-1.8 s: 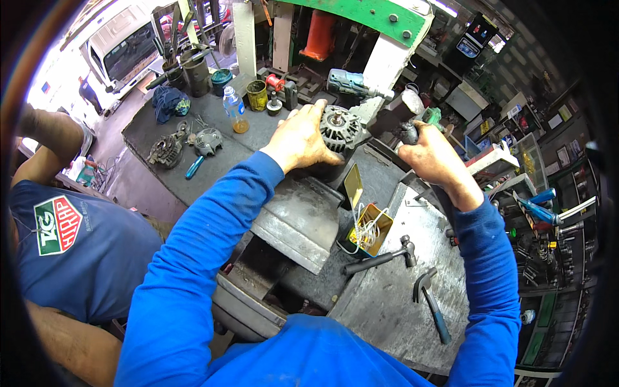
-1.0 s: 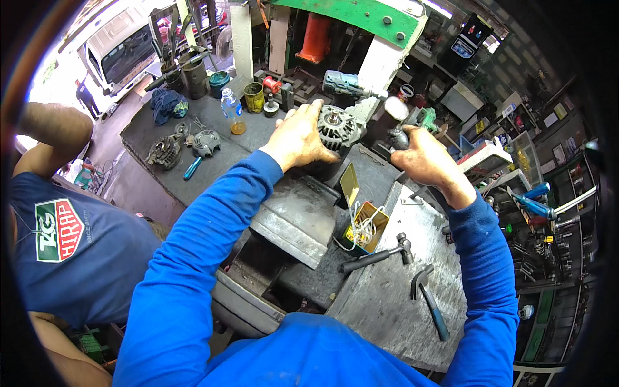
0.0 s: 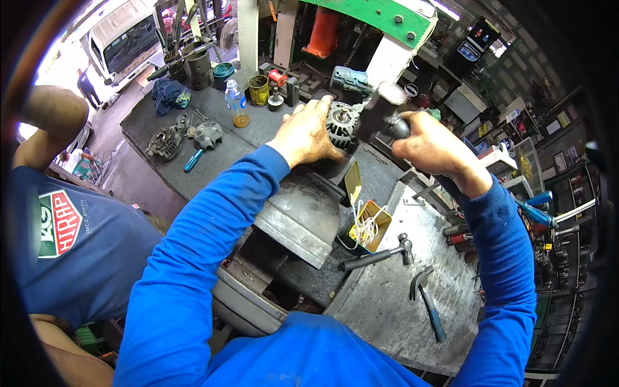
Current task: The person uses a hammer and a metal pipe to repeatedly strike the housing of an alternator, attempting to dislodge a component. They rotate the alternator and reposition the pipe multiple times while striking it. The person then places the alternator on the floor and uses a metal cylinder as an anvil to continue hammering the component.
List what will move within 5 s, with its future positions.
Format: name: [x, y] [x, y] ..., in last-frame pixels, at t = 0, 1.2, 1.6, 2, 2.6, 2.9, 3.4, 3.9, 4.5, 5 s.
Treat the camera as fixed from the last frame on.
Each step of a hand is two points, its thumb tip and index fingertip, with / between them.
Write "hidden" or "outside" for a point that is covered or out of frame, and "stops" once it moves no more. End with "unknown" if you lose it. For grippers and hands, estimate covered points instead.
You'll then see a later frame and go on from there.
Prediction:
short sledgehammer: [390, 116] [371, 314] [370, 312] [372, 311] [400, 302] [448, 240] [453, 57] [399, 38] [421, 73] [389, 301]
ball-peen hammer: [385, 254] [385, 254] [385, 247] [379, 259] [308, 85] [326, 77] [344, 88] [347, 93] [345, 90] [354, 259]
left hand: [339, 157]/[326, 99] [363, 292]/[362, 264] [377, 259]/[379, 243] [388, 266]/[379, 256] [326, 110]/[310, 97] [329, 91]/[315, 83] [329, 96]/[313, 90] [334, 97]/[321, 89] [329, 99]/[317, 93] [375, 287]/[372, 265]
right hand: [398, 148]/[399, 138] [363, 318]/[378, 308] [363, 318]/[376, 309] [365, 317]/[379, 310] [390, 305]/[394, 297] [437, 242]/[439, 235] [444, 72]/[446, 61] [406, 62]/[399, 45] [432, 103]/[423, 86] [385, 309]/[395, 294]

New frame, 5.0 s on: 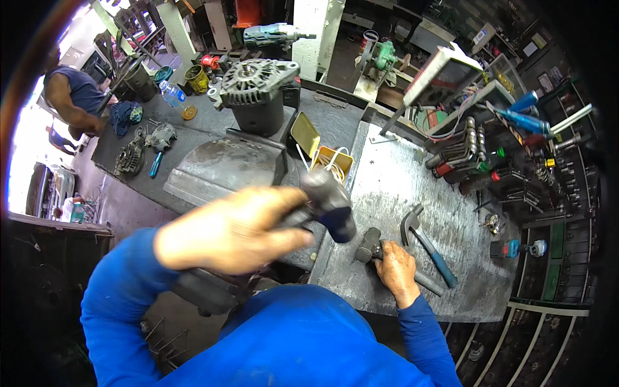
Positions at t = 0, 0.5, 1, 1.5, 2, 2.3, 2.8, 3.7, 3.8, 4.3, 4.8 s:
alternator housing with rotor: [251, 81] [251, 81] [251, 81] [259, 80] [251, 18] [327, 210] [360, 270] [361, 263] [354, 261] [352, 262] [340, 270]
short sledgehammer: [378, 253] [374, 266] stops
ball-peen hammer: [305, 213] [377, 215] [366, 220] [365, 204] stops
left hand: [309, 238]/[307, 213] [386, 224]/[381, 215] [214, 62]/[196, 76] [228, 75]/[231, 90] [192, 15]/[226, 9] [290, 149]/[342, 154] [333, 259]/[352, 207] [315, 231]/[352, 225] [310, 226]/[353, 228] [309, 236]/[355, 233] [295, 248]/[335, 238]
right hand: [378, 262]/[384, 243] [373, 270]/[384, 255] [374, 196]/[384, 194] [290, 53]/[288, 68] outside [357, 227]/[352, 216] [385, 271]/[378, 264] [383, 230]/[355, 223] [383, 228]/[353, 223] [380, 225]/[346, 225] [369, 252]/[352, 249]

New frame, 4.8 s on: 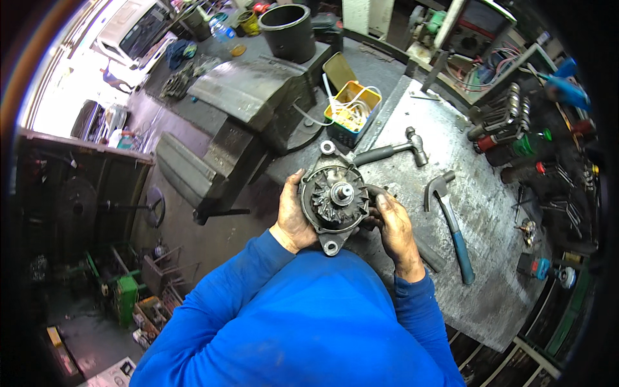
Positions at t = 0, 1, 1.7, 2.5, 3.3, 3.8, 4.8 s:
alternator housing with rotor: [335, 198] [291, 224] [385, 132] [184, 16] [186, 17] [196, 16] outside
dark hollow metal cylinder: [287, 33] [287, 33] [287, 33] [288, 32] [316, 43] [310, 45] [308, 62]
left hand: [297, 167]/[343, 170] [240, 195]/[305, 192] [345, 149]/[343, 53] [138, 32]/[176, 5] [138, 39]/[170, 10] [146, 34]/[182, 6] outside
right hand: [377, 196]/[363, 193] [333, 199]/[302, 195] [416, 156]/[400, 116] [289, 49]/[299, 37] [341, 28]/[330, 33] [338, 29]/[327, 39] outside

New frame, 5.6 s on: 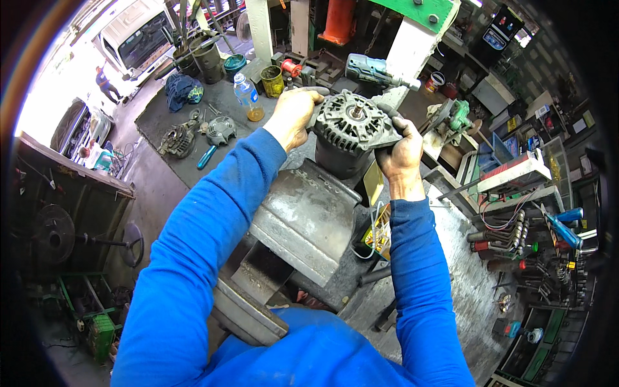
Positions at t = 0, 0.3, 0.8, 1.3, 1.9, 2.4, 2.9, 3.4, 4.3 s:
alternator housing with rotor: [354, 123] [353, 121] [350, 121] [356, 125] [355, 124] [361, 118] [360, 125] [361, 124] [366, 127]
short sledgehammer: [385, 317] [385, 317] [385, 317] [385, 317] [385, 317] [385, 317] [385, 317] [398, 320] [376, 62]
left hand: [321, 98]/[329, 91] [324, 98]/[333, 99] [329, 92]/[333, 98] [342, 93]/[345, 98] [352, 99]/[357, 96] [382, 148]/[332, 96] [356, 162]/[333, 89] [342, 158]/[346, 88] [346, 162]/[325, 110]
right hand: [397, 119]/[378, 102] [396, 119]/[377, 104] [388, 120]/[378, 113] [394, 137]/[387, 119] [382, 118]/[379, 114] [392, 118]/[367, 116] [399, 285]/[411, 281] [386, 335]/[404, 315] [378, 64]/[394, 77]

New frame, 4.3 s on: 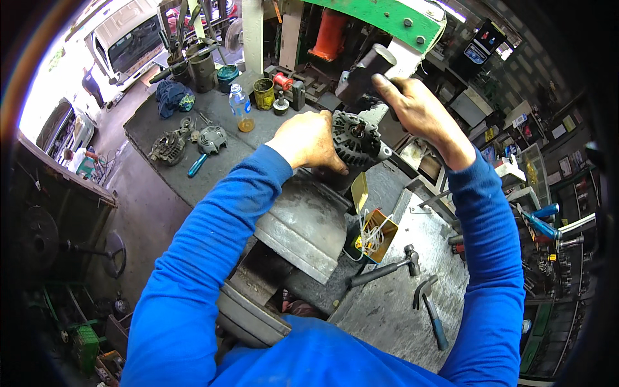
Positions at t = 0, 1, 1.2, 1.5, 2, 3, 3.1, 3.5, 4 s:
short sledgehammer: [372, 82] [373, 72] [356, 90] [425, 91] [383, 316] [383, 318] [385, 318] [390, 321] [483, 167]
ball-peen hammer: [392, 268] [392, 268] [392, 268] [392, 268] [392, 268] [389, 258] [396, 261] [362, 104] [358, 98]
left hand: [338, 171]/[319, 123] [337, 171]/[319, 126] [336, 169]/[318, 125] [338, 169]/[321, 119] [335, 164]/[336, 95] [392, 269]/[384, 257] [399, 272]/[389, 259] [373, 135]/[347, 117] [342, 106]/[332, 97]
right hand: [373, 83]/[384, 94] [366, 82]/[380, 88] [358, 101]/[365, 97] [418, 107]/[427, 112] [376, 322]/[386, 316] [379, 329]/[389, 318] [382, 332]/[390, 319] [383, 330]/[383, 324] [469, 192]/[478, 178]

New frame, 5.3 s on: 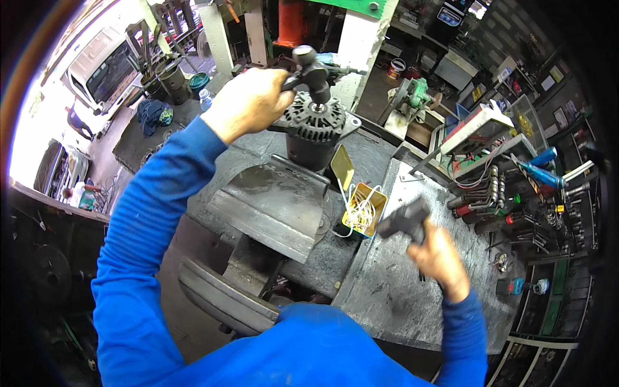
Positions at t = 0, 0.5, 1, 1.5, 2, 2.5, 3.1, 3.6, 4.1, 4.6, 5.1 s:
alternator housing with rotor: [315, 118] [315, 118] [315, 118] [325, 112] [320, 98] [316, 106] [320, 107] [315, 105] [322, 107] [311, 109] [302, 107]
short sledgehammer: [410, 226] [400, 287] stops
ball-peen hammer: [295, 79] [396, 221] [403, 245] stops
left hand: [296, 93]/[282, 85] [402, 237]/[386, 229] [417, 238]/[420, 215] [318, 142]/[316, 73] [322, 118]/[299, 76] [317, 128]/[293, 84] [320, 129]/[299, 87] [317, 123]/[287, 87] [328, 127]/[294, 87] [312, 138]/[289, 87] [300, 141]/[277, 83]
right hand: [414, 248]/[421, 230] [397, 299]/[407, 290] stops

